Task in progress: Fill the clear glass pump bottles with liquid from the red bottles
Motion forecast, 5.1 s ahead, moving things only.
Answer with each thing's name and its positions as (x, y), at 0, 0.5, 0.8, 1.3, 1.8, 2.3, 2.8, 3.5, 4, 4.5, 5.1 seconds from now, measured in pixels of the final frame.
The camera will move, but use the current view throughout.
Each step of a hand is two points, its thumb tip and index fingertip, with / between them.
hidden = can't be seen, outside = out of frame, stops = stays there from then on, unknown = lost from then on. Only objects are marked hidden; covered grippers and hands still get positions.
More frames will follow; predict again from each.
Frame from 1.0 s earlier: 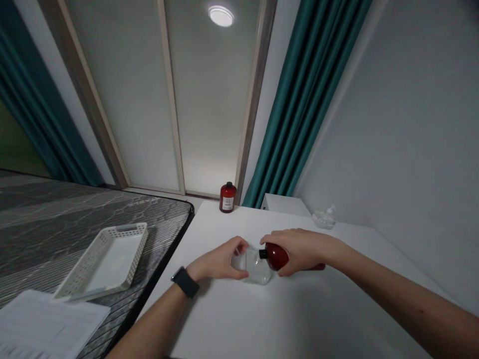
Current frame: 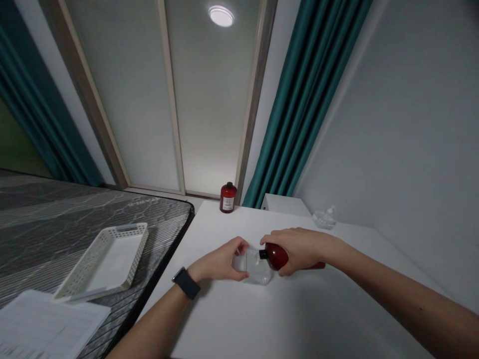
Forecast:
left hand: (246, 278)/(249, 254) (246, 278)/(249, 254) (249, 279)/(255, 248) (254, 279)/(259, 257) (254, 279)/(253, 260) (248, 251)/(247, 255) (245, 267)/(252, 251) (246, 278)/(249, 254) stops

